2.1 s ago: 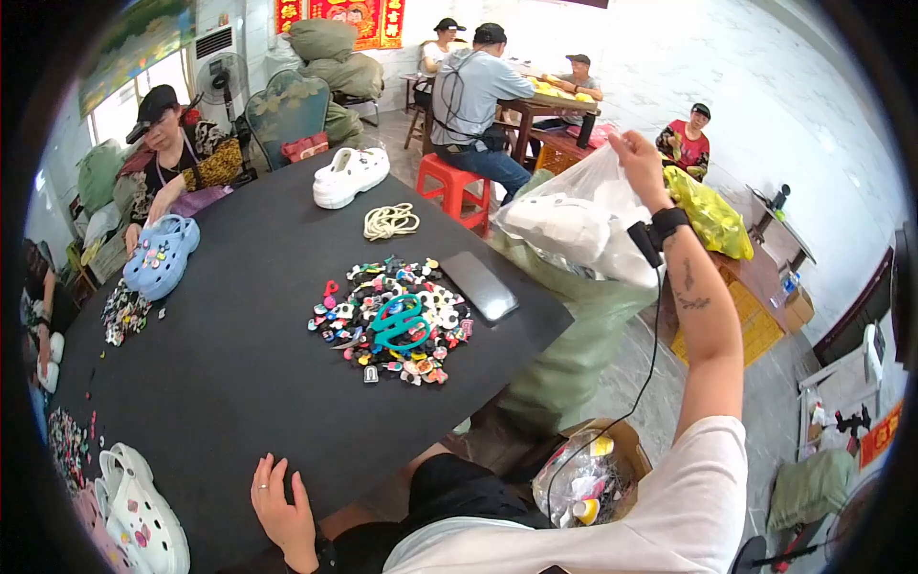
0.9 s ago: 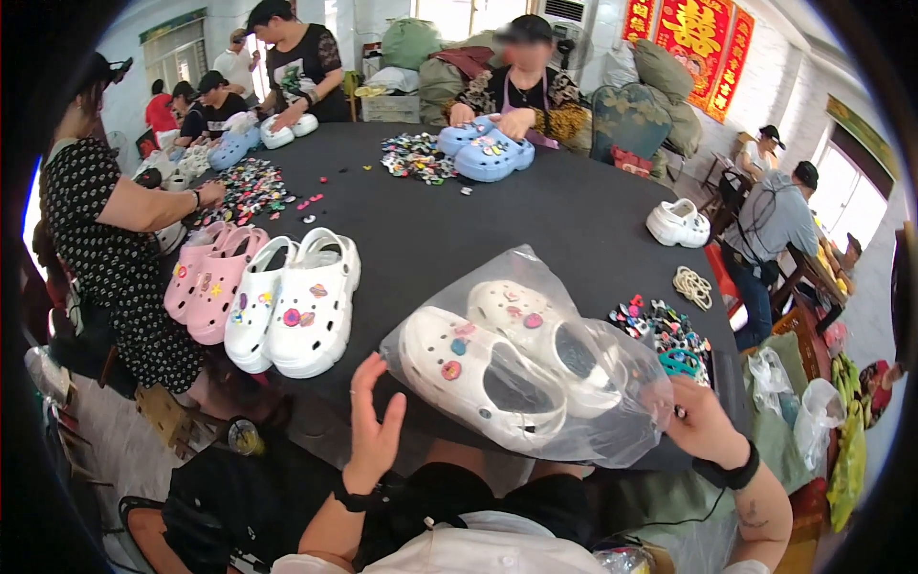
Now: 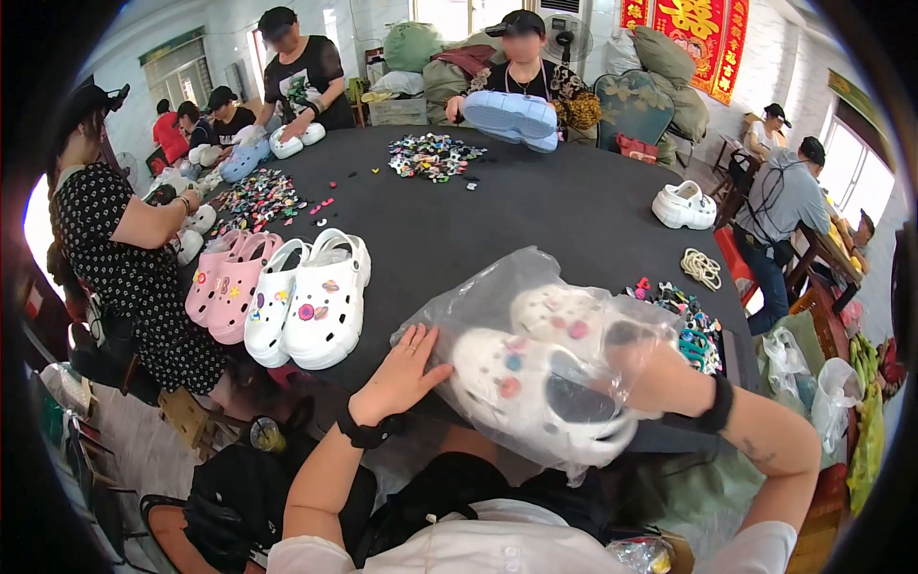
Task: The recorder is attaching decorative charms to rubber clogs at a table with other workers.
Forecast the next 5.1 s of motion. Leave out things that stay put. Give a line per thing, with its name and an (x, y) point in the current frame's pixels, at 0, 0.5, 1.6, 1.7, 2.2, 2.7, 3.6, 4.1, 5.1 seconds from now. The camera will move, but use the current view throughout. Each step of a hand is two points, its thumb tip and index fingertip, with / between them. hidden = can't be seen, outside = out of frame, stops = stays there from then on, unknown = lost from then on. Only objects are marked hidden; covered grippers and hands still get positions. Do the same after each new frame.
pair of white clogs with pink alien and letter charms: (559, 366) (746, 415) (578, 387) (576, 386) (563, 381) (560, 381) (569, 377) (575, 375) (576, 373)
clear plastic bag: (524, 352) (536, 359) (482, 307) stops
gray and red shoe charm: hidden hidden hidden hidden hidden (686, 390) (632, 429) (629, 430) (615, 436)
left hand: (448, 370)/(430, 329) (454, 367)/(441, 311) (520, 464)/(497, 376) (519, 464)/(495, 375) (508, 452)/(483, 372) (507, 447)/(477, 373) unknown
right hand: (598, 387)/(615, 370) (798, 402)/(799, 392) (622, 484)/(648, 378) (597, 496)/(637, 396) (622, 448)/(637, 408) (686, 398)/(694, 392) (639, 428)/(637, 420) (629, 431)/(645, 401) (616, 432)/(632, 393)

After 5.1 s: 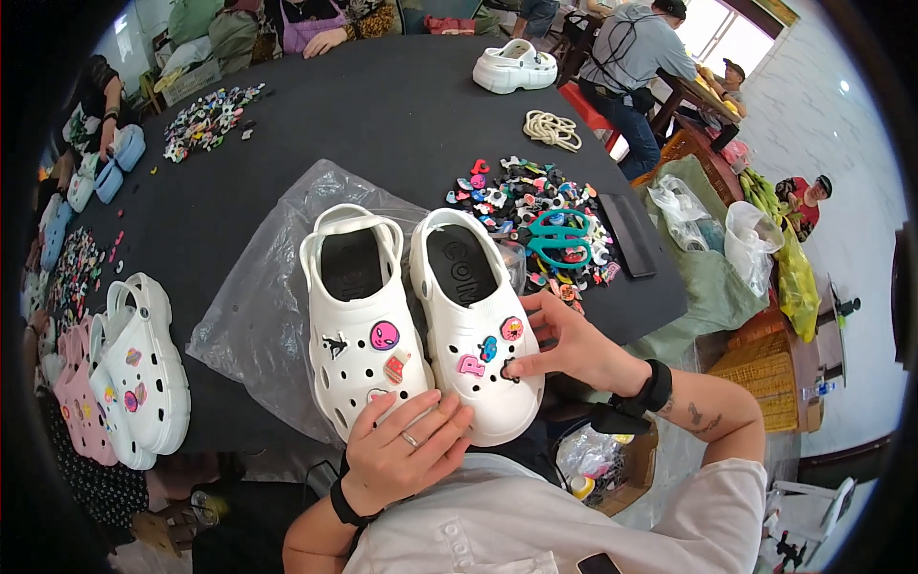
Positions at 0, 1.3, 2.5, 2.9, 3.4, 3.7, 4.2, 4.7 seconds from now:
orange shoe charm: hidden (458, 475) (339, 367) (336, 377) (319, 385) (326, 380) (334, 365) (341, 364)
left hand: (456, 436)/(467, 412) (451, 491)/(447, 467) (331, 371)/(337, 359) (329, 383)/(333, 369) (309, 384)/(310, 382) (314, 376)/(312, 377) (333, 378)/(316, 335) (338, 376)/(343, 296)
right hand: (508, 372)/(510, 310) (471, 487)/(453, 474) (443, 470)/(444, 447) (442, 460)/(441, 449) (439, 465)/(430, 443) (441, 466)/(430, 439) (439, 468)/(437, 452) (439, 467)/(437, 450)

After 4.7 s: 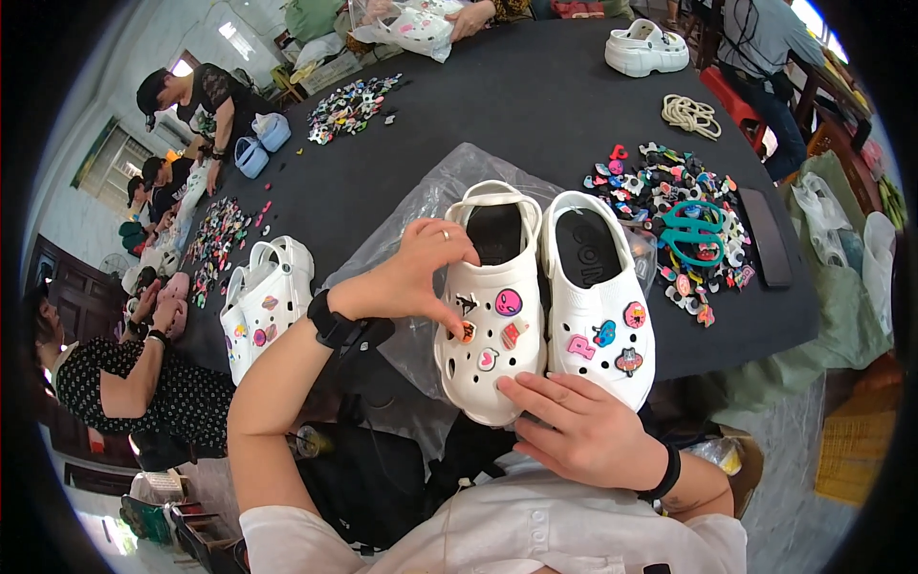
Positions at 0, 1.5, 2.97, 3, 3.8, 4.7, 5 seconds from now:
pair of white clogs with pink alien and letter charms: (545, 301) (543, 312) (506, 389) (506, 389) (511, 329) (518, 316) (517, 317)
clear plastic bag: hidden (445, 256) (540, 251) (531, 258) (550, 217) (550, 230) (534, 236)
orange shoe charm: (466, 331) (396, 372) stops
left hand: (459, 341)/(474, 269) (445, 328)/(441, 275) (510, 347)/(447, 242) (505, 336)/(434, 226) (533, 388)/(522, 330) (524, 365)/(528, 341) (527, 365)/(525, 341)
right hand: (528, 445)/(530, 428) (553, 337)/(524, 255) (602, 232)/(577, 188) (594, 245)/(574, 201) (615, 247)/(585, 220) (551, 259)/(570, 173) (560, 296)/(568, 227)

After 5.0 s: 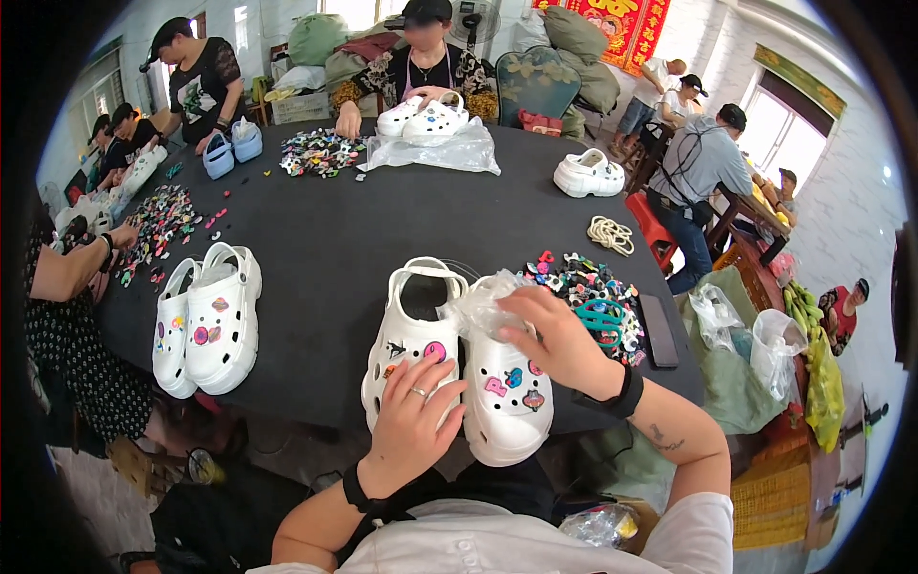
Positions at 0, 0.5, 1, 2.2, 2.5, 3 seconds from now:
pair of white clogs with pink alien and letter charms: (459, 366) (461, 362) (460, 357) (424, 362) (303, 354) (200, 331)
clear plastic bag: (485, 304) (494, 314) (496, 317) (456, 302) hidden hidden
gray and red shoe charm: (532, 400) (532, 400) (532, 400) (482, 393) (331, 363) (203, 354)
left hand: (458, 409)/(462, 387) (458, 408)/(460, 387) (454, 409)/(457, 390) (462, 361)/(431, 342) (318, 328)/(291, 333) (203, 327)/(192, 308)
right hand: (495, 354)/(508, 304) (493, 414)/(503, 366) (479, 400)/(494, 329) (466, 463)/(507, 355) (470, 410)/(498, 337) (476, 404)/(495, 346)

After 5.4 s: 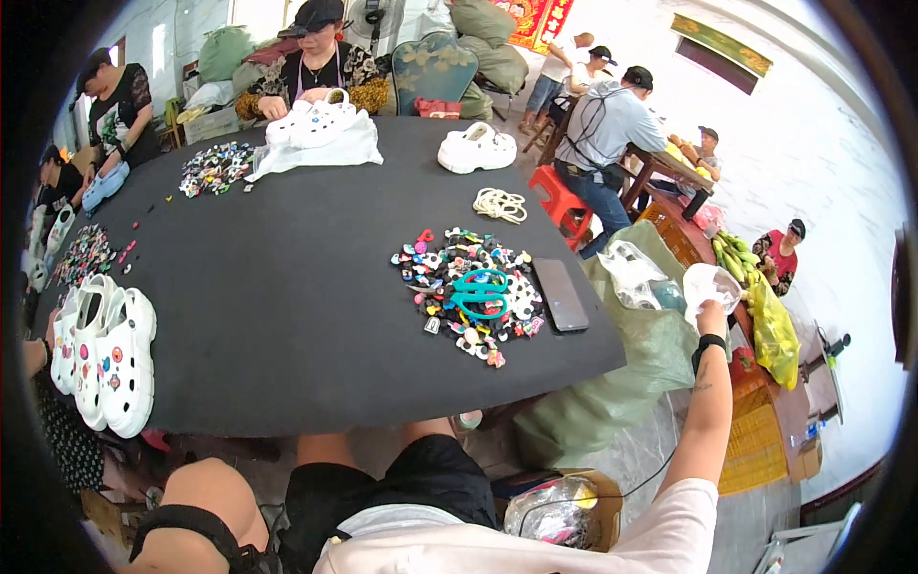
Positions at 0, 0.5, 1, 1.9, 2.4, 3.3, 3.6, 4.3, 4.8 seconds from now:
pair of white clogs with red car and golf charms: hidden (723, 341) (698, 330) (282, 326) (309, 326) (333, 354) (356, 432) (361, 332) (351, 345)
clear plastic bag with black printed label: (710, 290) (731, 327) (708, 303) (280, 365) (330, 358) (352, 356) (290, 306) (239, 324) (239, 324)
right hand: (697, 307)/(703, 304) (770, 279)/(763, 281) (799, 180)/(782, 178) (456, 390)/(437, 388) (429, 419)/(396, 399) (377, 457)/(363, 424) (472, 525)/(467, 486) (369, 444)/(373, 409) (450, 377)/(467, 337)

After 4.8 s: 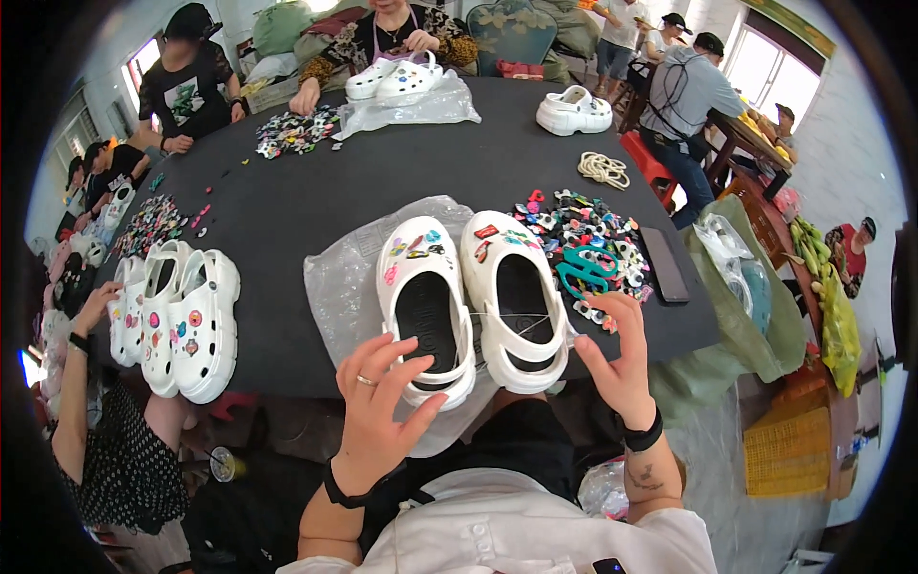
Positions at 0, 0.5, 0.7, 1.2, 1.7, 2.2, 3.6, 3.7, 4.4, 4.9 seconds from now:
pair of white clogs with red car and golf charms: (470, 304) (470, 304) (463, 304) (447, 303) (421, 312) (456, 324) (453, 314) stops
left hand: (439, 399)/(427, 362) (439, 376)/(426, 349) (438, 341)/(412, 332) (425, 294)/(398, 301) (379, 278)/(408, 276) (411, 273)/(440, 238) (463, 380)/(414, 370) (461, 375)/(414, 367) (430, 372)/(414, 369) (459, 418)/(452, 400)
right hand: (573, 341)/(593, 300) (542, 388)/(574, 312) (506, 412)/(543, 325) (504, 402)/(515, 357) (537, 383)/(544, 353) (568, 372)/(567, 354) (492, 372)/(520, 370) (493, 368)/(522, 369) (500, 364)/(533, 370) (480, 371)/(518, 368)

